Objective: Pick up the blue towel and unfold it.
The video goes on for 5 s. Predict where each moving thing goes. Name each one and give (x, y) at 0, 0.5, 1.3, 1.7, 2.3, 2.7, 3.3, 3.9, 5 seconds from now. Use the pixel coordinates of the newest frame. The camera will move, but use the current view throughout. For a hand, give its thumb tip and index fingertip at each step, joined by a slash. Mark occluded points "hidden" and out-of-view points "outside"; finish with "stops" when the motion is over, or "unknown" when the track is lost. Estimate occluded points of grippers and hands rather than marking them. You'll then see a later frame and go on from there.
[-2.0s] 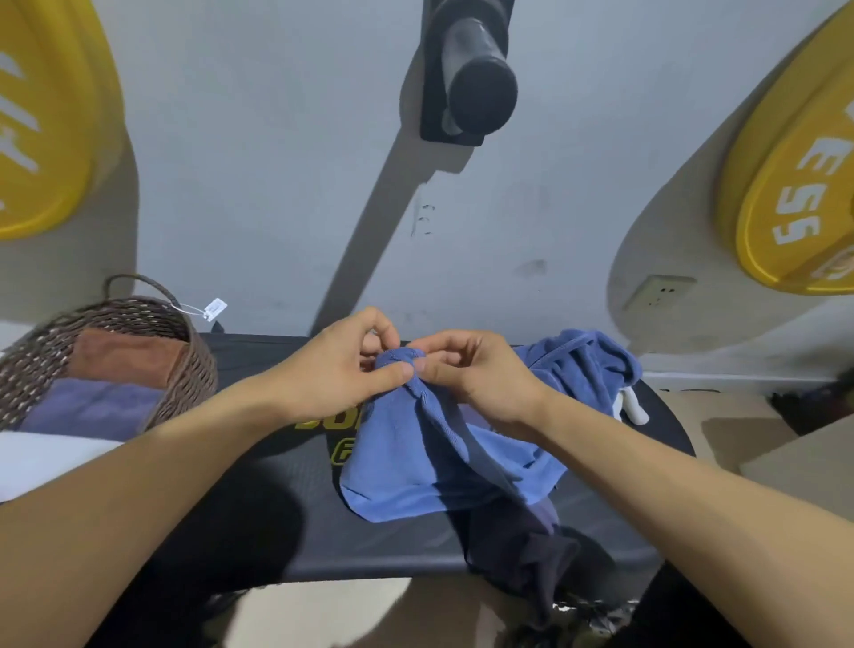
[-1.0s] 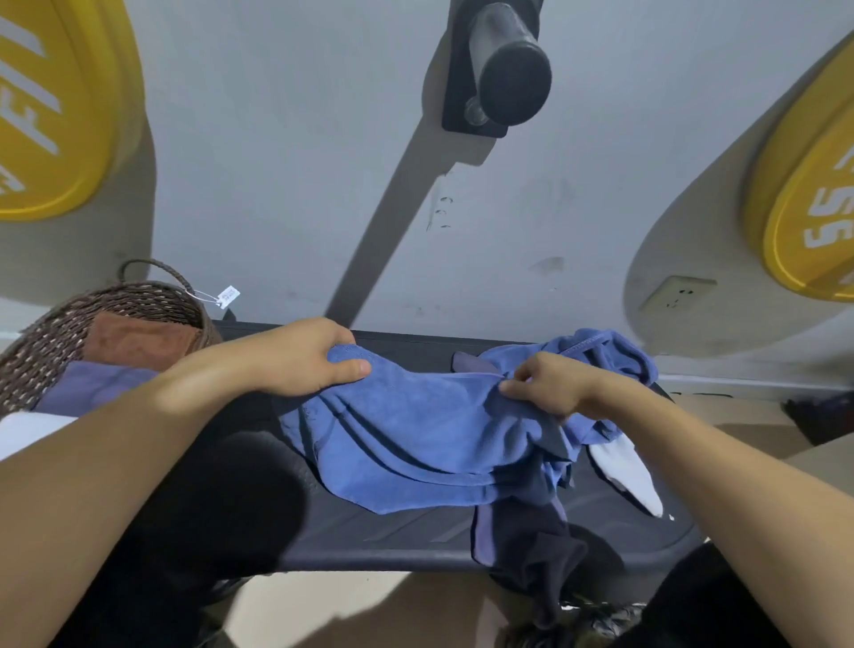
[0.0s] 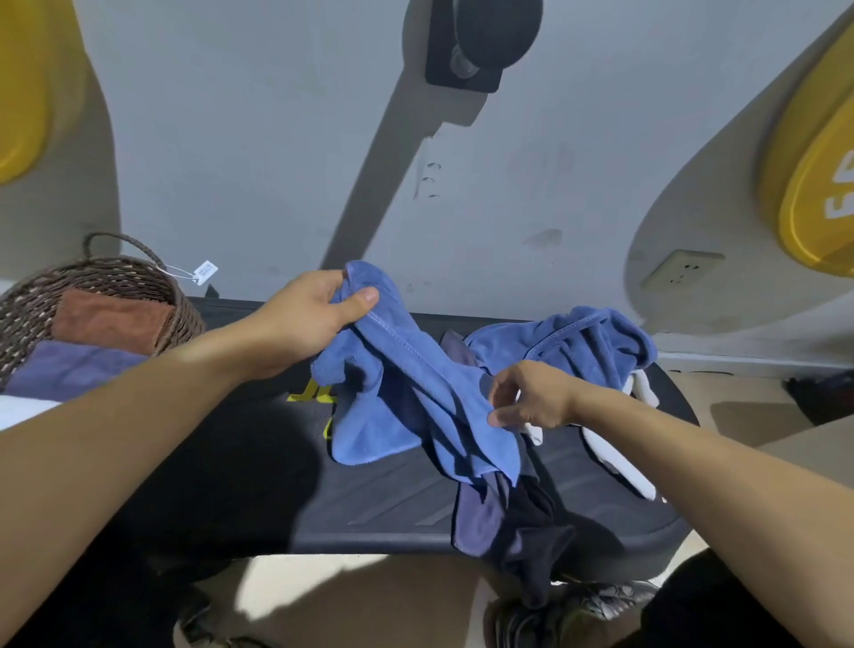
blue towel: (414, 381) (423, 363) (352, 448) (358, 453) (379, 463) (376, 449) (378, 425) (370, 416) (370, 441)
left hand: (373, 291)/(380, 311) (342, 250)/(330, 266) (331, 408)/(294, 402) (311, 385)/(285, 390) (358, 341)/(361, 324) (394, 335)/(405, 289) (366, 297)/(361, 314) (305, 303)/(290, 318) (273, 357)/(278, 360)
right hand: (487, 422)/(495, 410) (496, 353)/(508, 357) (400, 475)/(396, 435) (436, 487)/(440, 482) (412, 375)/(411, 355) (387, 350)/(396, 330) (430, 311)/(425, 286) (443, 324)/(450, 325) (420, 370)/(436, 366)

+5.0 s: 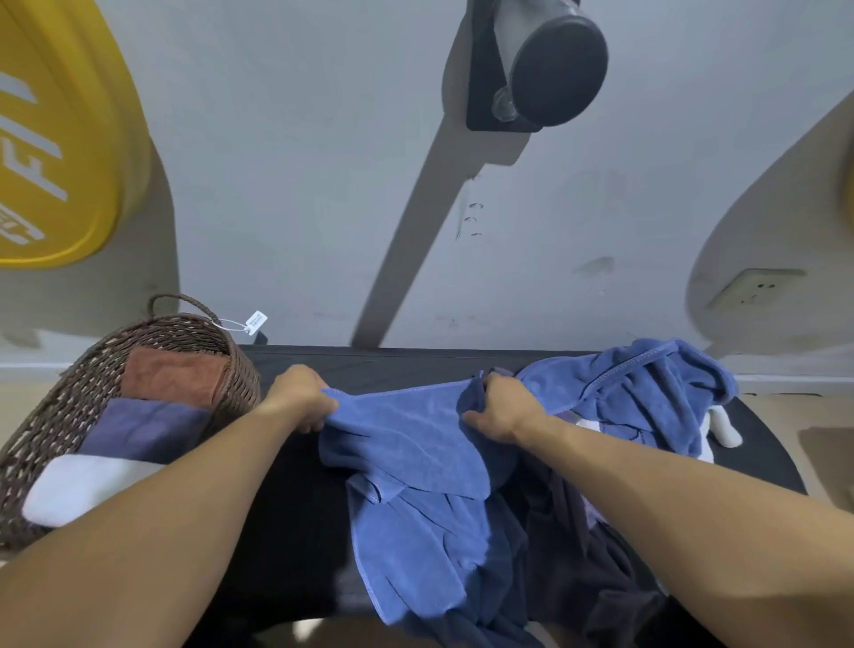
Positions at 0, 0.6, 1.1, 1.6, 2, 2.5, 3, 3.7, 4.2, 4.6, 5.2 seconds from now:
blue towel: (424, 492) (423, 481) (421, 490) (403, 502) (409, 498) (388, 499) (380, 474) (376, 486) (384, 515) (406, 490) (408, 444)
left hand: (324, 406)/(328, 408) (328, 373)/(313, 381) (393, 489)/(367, 476) (322, 489)/(306, 492) (399, 563)/(379, 530) (397, 421)/(381, 419) (403, 405)/(389, 379) (381, 419)/(370, 443) (371, 474)/(319, 490) (355, 411)/(337, 453) (362, 405)/(335, 372)
right hand: (472, 413)/(487, 407) (497, 373)/(504, 386) (446, 527)/(483, 528) (428, 588)/(446, 571) (395, 472)/(409, 478) (382, 485)/(403, 455) (389, 425)/(400, 420) (377, 437)/(399, 464) (431, 559)/(426, 563) (481, 539)/(469, 530) (482, 406)/(465, 367)

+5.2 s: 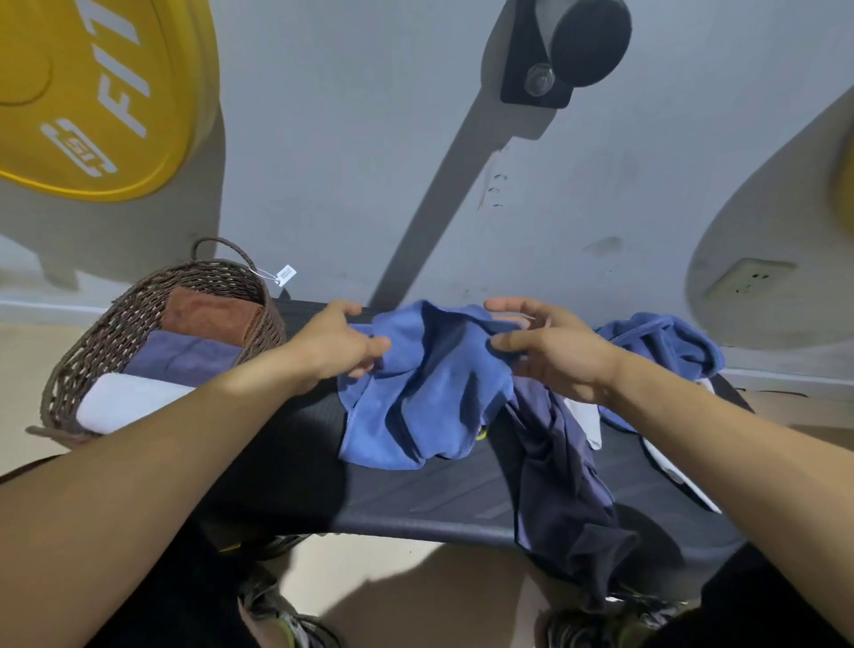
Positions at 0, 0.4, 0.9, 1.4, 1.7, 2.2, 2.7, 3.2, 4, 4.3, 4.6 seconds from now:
blue towel: (424, 381) (416, 392) (418, 379) (428, 379) (428, 419) (424, 436) (423, 433) (409, 424) (391, 428) (376, 416) (370, 421)
left hand: (385, 345)/(361, 317) (366, 444)/(348, 437) (364, 389)/(349, 397) (340, 388)/(328, 400) (340, 449)/(314, 468) (346, 497)/(331, 501) (320, 503)/(308, 512) (325, 509)/(304, 523) (284, 509)/(271, 522) (282, 518)/(270, 524) (263, 517)/(248, 513)
right hand: (494, 347)/(480, 314) (466, 418)/(462, 403) (444, 414)/(466, 412) (530, 354)/(528, 358) (534, 442)/(539, 443) (439, 359)/(445, 365) (389, 354)/(392, 342) (334, 336)/(338, 325) (340, 341)/(357, 335) (321, 331)/(332, 326) (309, 325)/(319, 321)

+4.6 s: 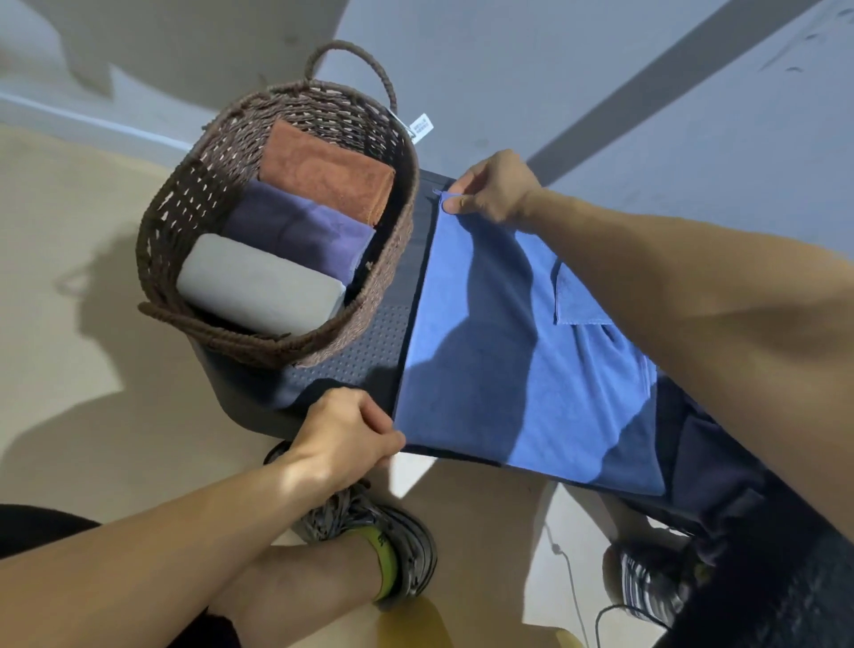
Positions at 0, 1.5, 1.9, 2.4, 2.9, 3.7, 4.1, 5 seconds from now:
blue towel: (527, 350) (546, 375) (549, 381) (527, 365) (526, 363) (525, 365) (528, 361) (522, 338)
left hand: (401, 437)/(387, 433) (404, 420)/(383, 429) (428, 371)/(406, 364) (472, 260)/(459, 222) (467, 229)/(461, 225) (468, 243)/(466, 226) (474, 225)/(478, 217) (466, 184)/(441, 193)
right hand: (444, 209)/(455, 205) (631, 480)/(660, 497) (649, 429)/(675, 426) (632, 289)/(637, 311) (654, 271)/(661, 297) (639, 289)/(653, 283) (636, 285)/(646, 277) (645, 248)/(648, 273)

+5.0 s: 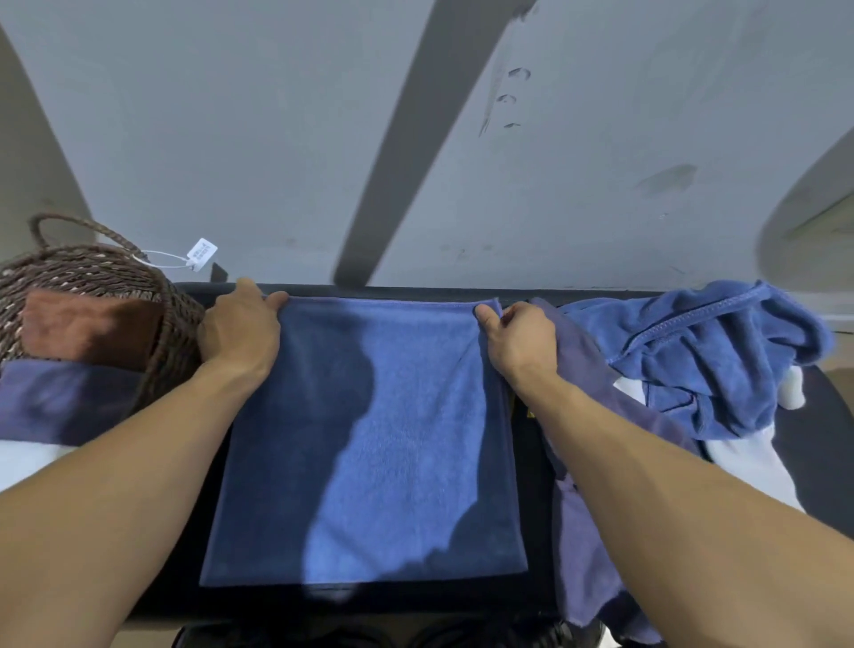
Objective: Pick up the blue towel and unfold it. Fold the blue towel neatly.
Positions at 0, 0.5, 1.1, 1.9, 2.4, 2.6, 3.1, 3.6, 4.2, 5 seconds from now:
blue towel: (374, 434) (374, 433) (373, 438) (367, 459) (364, 459) (366, 454) (358, 520) (365, 474) (373, 426) (374, 443)
left hand: (274, 290)/(255, 303) (343, 396)/(321, 340) (365, 497)/(359, 432) (372, 601)/(363, 560) (369, 569)/(359, 553) (327, 559)/(316, 543) (190, 597)/(177, 601) (234, 448)/(227, 472) (241, 376)/(247, 383) (243, 478)/(231, 508)
right hand: (482, 304)/(495, 327) (466, 348)/(494, 369) (493, 496)/(524, 525) (429, 619)/(436, 556) (450, 571)/(457, 555) (457, 568)/(477, 578) (517, 625)/(503, 618) (498, 487)/(516, 500) (481, 359)/(496, 381) (488, 471)/(515, 466)

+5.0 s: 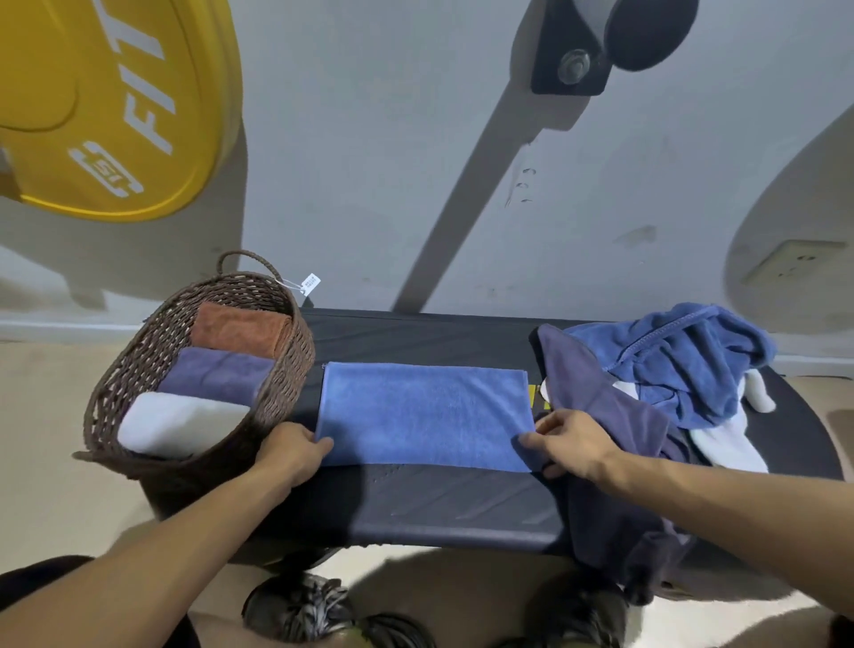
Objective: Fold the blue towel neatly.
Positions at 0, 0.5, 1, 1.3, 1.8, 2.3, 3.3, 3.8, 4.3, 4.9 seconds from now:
blue towel: (427, 417) (427, 420) (427, 454) (428, 457) (432, 461) (429, 462) (417, 462) (407, 460) (406, 459) (444, 437)
left hand: (329, 439)/(321, 459) (323, 433)/(316, 445) (324, 461)/(305, 496) (323, 453)/(307, 470) (326, 434)/(307, 429) (428, 472)/(399, 423) (435, 407)/(463, 422) (375, 446)/(377, 453) (389, 492)/(348, 483) (432, 449)/(434, 430)
right hand: (513, 439)/(534, 441) (518, 426)/(547, 443) (520, 443)/(543, 458) (529, 450)/(549, 470) (525, 451)/(555, 481) (497, 449)/(517, 447) (425, 441)/(426, 431) (419, 486)/(424, 454) (416, 494)/(421, 466) (465, 486)/(463, 396)

